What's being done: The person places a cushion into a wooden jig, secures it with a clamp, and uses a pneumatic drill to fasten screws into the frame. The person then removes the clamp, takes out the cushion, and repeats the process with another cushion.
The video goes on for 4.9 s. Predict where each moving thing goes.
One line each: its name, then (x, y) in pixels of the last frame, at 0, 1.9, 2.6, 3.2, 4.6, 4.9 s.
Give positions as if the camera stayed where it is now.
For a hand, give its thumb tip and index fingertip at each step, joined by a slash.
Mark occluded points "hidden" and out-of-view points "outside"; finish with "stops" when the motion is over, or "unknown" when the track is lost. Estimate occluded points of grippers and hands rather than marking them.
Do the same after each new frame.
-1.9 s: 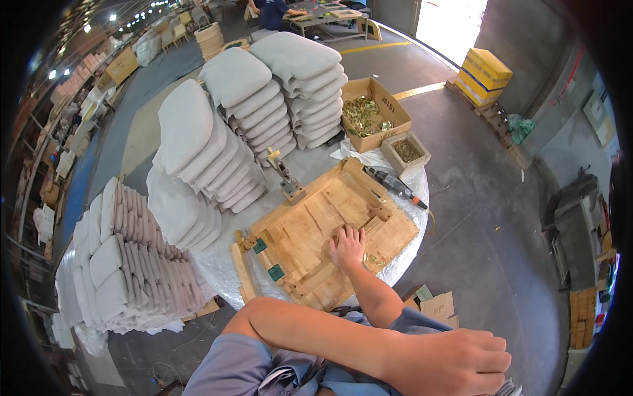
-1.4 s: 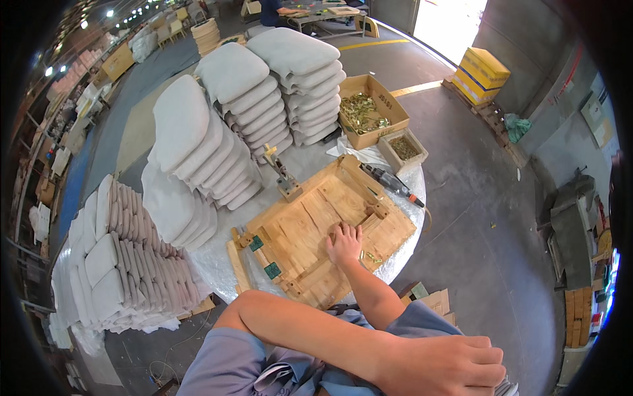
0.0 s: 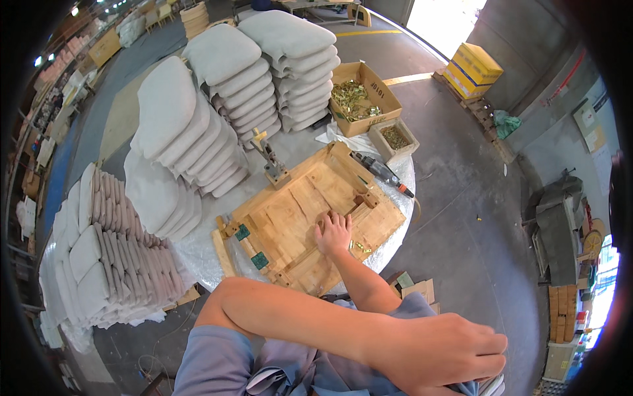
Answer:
left hand: outside/(471, 384) outside outside/(468, 384) outside/(471, 374) outside/(485, 377) outside/(479, 367)

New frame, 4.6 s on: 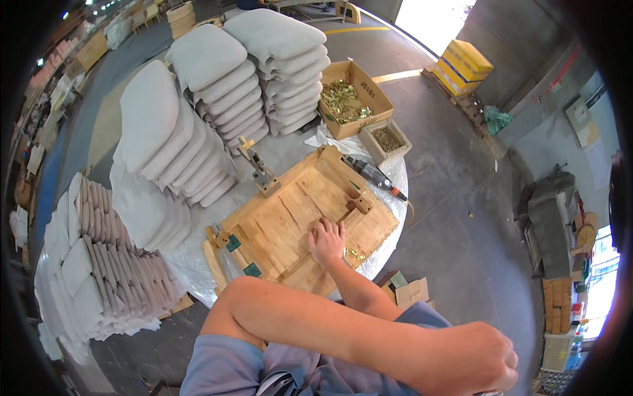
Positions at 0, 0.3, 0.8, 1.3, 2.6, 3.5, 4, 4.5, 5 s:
long curved wooden bar: (216, 271) (216, 271) (216, 271) (216, 271) (218, 281) (228, 288) stops
left hand: outside/(484, 390) outside/(478, 381) outside (301, 275)/(291, 265) (242, 306)/(214, 297) (233, 312)/(219, 288) (231, 293)/(217, 274) (266, 390)/(259, 378) outside/(273, 386)

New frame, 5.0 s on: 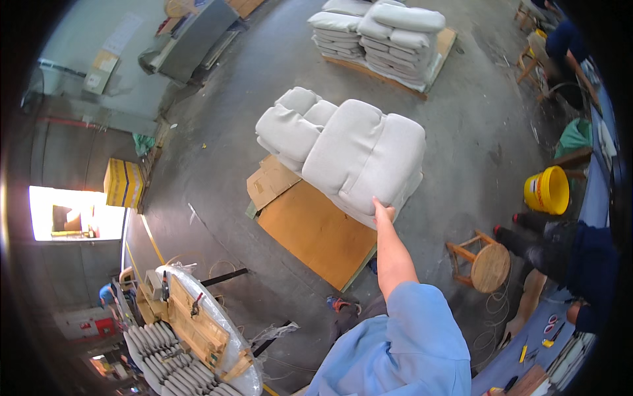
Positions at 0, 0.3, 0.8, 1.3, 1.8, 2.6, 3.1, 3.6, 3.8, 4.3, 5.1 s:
grey upholstered cushion: (390, 162) (388, 165) (421, 241) (323, 274) (244, 292) (199, 347) (189, 329) (180, 326) (190, 332) (174, 335) (189, 334)
left hand: (318, 339)/(316, 340) (317, 342)/(315, 342) (323, 343)/(316, 339) (317, 352)/(318, 352) (265, 363)/(269, 358) (207, 353)/(205, 351) (207, 339)/(205, 339) (223, 351)/(222, 353) (219, 351)/(219, 353) (177, 325)/(177, 329) (176, 310)/(175, 318)
right hand: (374, 198)/(387, 206) (374, 199)/(385, 202) (439, 272)/(447, 259) (376, 279)/(378, 265) (263, 291)/(260, 277) (181, 326)/(194, 326) (167, 304)/(178, 306) (166, 309)/(175, 307) (178, 315)/(189, 313) (163, 306)/(164, 301) (167, 309)/(171, 304)

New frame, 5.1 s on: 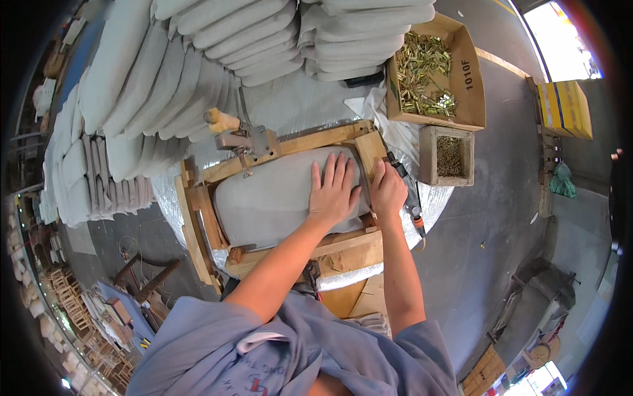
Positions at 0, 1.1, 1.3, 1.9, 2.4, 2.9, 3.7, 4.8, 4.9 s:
red-handled toggle clamp: (315, 274) (315, 274) (315, 274) (315, 274) (319, 263) (316, 260) (316, 263) (302, 261) (302, 257)
wooden jig flap with green hinges: (206, 216) (211, 215) (221, 212) (224, 216) (217, 208) stops
wooden jig flap with green hinges: (375, 166) (363, 172) (360, 173) (360, 183) stops
left hand: (358, 192)/(350, 164) (222, 192)/(215, 177) (242, 179)/(234, 159) (244, 172)/(237, 151) (282, 257)/(281, 239) (280, 254)/(278, 231) (282, 247)/(277, 231) (286, 243)/(283, 218) (286, 241)/(281, 217)

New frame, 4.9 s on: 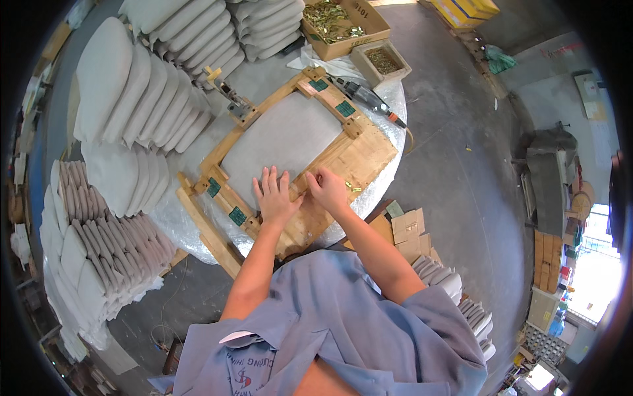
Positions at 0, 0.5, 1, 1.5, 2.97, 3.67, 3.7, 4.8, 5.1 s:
red-handled toggle clamp: (320, 186) (325, 191) (329, 196) (332, 200) stops
left hand: (300, 196)/(285, 172) (267, 175)/(252, 160) (258, 173)/(247, 156) (233, 147)/(219, 141) (242, 147)/(227, 147) (241, 142)/(228, 143) (241, 142)/(228, 143) (232, 251)/(220, 265) (229, 252)/(234, 264)
right hand: (307, 174)/(316, 180) (315, 168)/(323, 175) (314, 176)/(324, 184) (306, 124)/(310, 120) (282, 94)/(287, 93) (213, 48)/(210, 66) (204, 55)/(205, 71) (198, 65)/(216, 68) (197, 66)/(213, 68)

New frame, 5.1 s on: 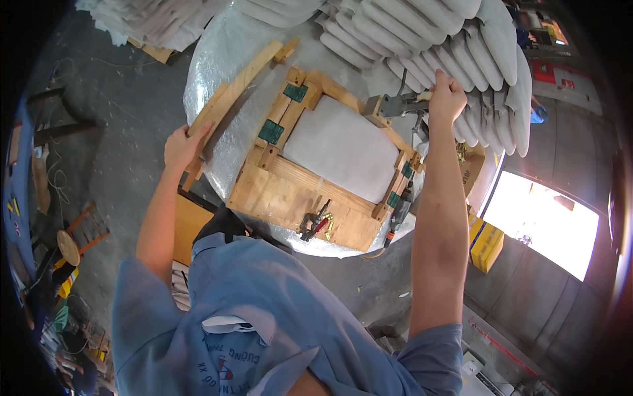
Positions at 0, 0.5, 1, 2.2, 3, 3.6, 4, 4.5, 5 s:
long curved wooden bar: (230, 96) (271, 99) (361, 129) (360, 125) stops
left hand: (208, 126)/(188, 133) (202, 128)/(179, 120) (346, 128)/(346, 99) (351, 130)/(354, 104) (348, 132)/(351, 106) (349, 130)/(350, 101) (350, 128)/(349, 102) (352, 127)/(350, 99) (287, 80)/(275, 80)
right hand: (439, 72)/(435, 88) (442, 70)/(437, 81) (444, 71)/(438, 80) (440, 70)/(438, 83) (424, 59)/(421, 63) (408, 68)/(401, 73) (400, 66)/(398, 75) (427, 176)/(428, 179) (401, 185)/(400, 191)

